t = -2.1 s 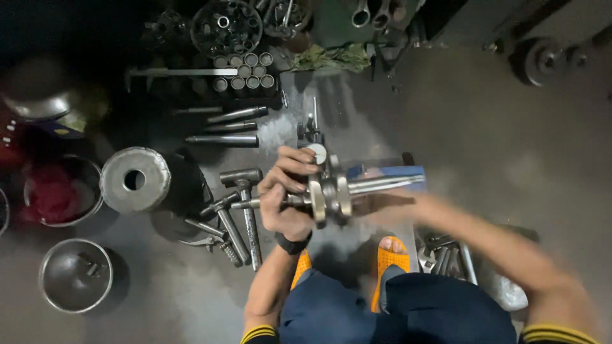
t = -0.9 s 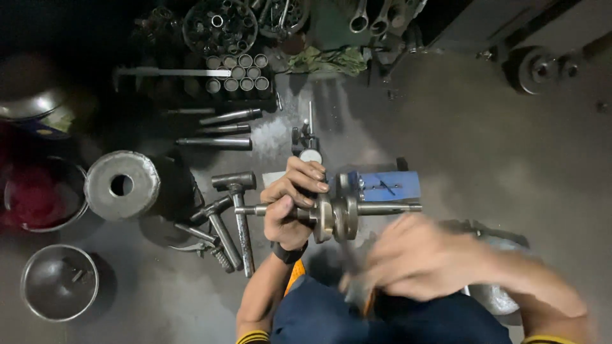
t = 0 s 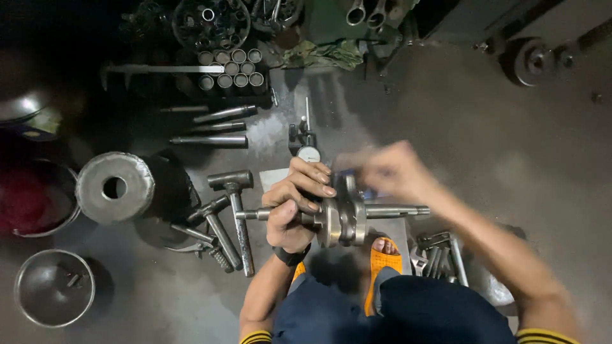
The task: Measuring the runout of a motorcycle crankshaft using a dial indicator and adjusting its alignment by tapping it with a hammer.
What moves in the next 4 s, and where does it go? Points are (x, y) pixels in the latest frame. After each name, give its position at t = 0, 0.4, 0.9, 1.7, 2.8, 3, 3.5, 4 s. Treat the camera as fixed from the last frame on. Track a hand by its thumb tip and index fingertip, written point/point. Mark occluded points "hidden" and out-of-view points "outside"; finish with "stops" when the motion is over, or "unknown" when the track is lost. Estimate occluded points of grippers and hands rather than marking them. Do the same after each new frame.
steel crankshaft with connecting rod: (341, 218) (341, 218) (334, 215) (335, 218) (313, 217) (293, 242) outside outside
left hand: (293, 207)/(314, 212) (295, 207)/(314, 213) (288, 204)/(307, 210) (286, 206)/(307, 217) (274, 212)/(294, 213) (245, 243)/(269, 243) outside outside
right hand: (367, 193)/(351, 191) (350, 207)/(336, 209) (367, 278)/(360, 285) (381, 240)/(366, 251) (431, 158)/(433, 178) (348, 140)/(336, 129) outside outside

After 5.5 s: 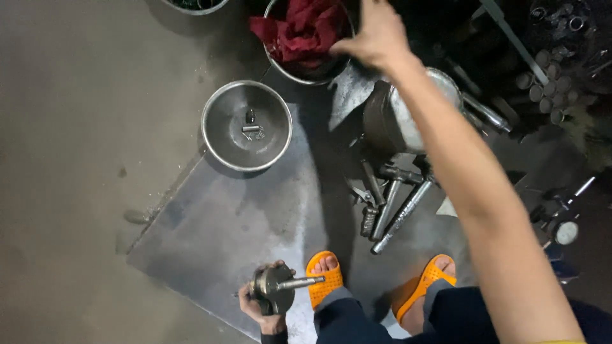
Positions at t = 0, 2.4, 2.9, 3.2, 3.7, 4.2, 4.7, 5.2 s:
steel crankshaft with connecting rod: (274, 288) (282, 277) (281, 281) (262, 295) (271, 243) (289, 233) (285, 219) (301, 227)
grey rag: hidden (270, 243) (341, 184) (385, 211) (372, 219) (350, 238) (322, 248) (347, 261)
left hand: (248, 283)/(266, 267) (253, 211)/(269, 196) (259, 278)/(280, 241) (238, 283)/(251, 288) (235, 261)/(254, 230) (248, 232)/(268, 213) (258, 229)/(271, 220) (254, 246)/(271, 202)
right hand: (332, 51)/outside (318, 39)/(317, 38) (373, 195)/(389, 201) (421, 207)/(426, 207) (277, 216)/(277, 200) (356, 216)/(350, 199) (316, 239)/(313, 209) (329, 254)/(320, 220)

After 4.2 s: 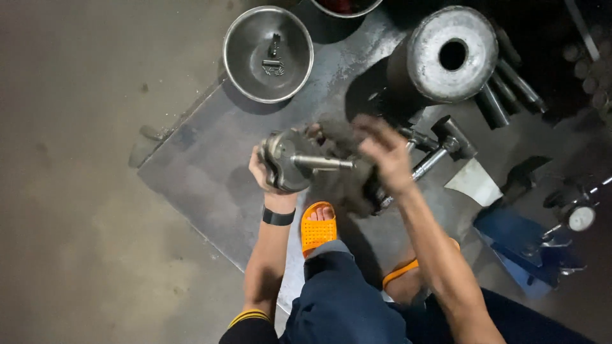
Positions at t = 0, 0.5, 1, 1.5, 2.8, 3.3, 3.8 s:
steel crankshaft with connecting rod: (290, 161) (288, 146) (302, 147) (302, 132) (268, 165) (265, 191) (287, 177)
grey rag: (349, 167) (320, 184) (341, 188) (360, 150) (345, 155) (384, 3) outside
left hand: (251, 151)/(273, 139) (260, 145)/(274, 141) (253, 156)/(277, 121) (276, 133)/(290, 134) (236, 162)/(255, 167) (235, 187)/(253, 186) (269, 168)/(296, 158)
right hand: (359, 146)/(357, 130) (316, 174)/(318, 146) (324, 178)/(322, 146) (319, 156)/(317, 130) (342, 174)/(339, 143) (391, 26)/outside (341, 182)/(332, 162)

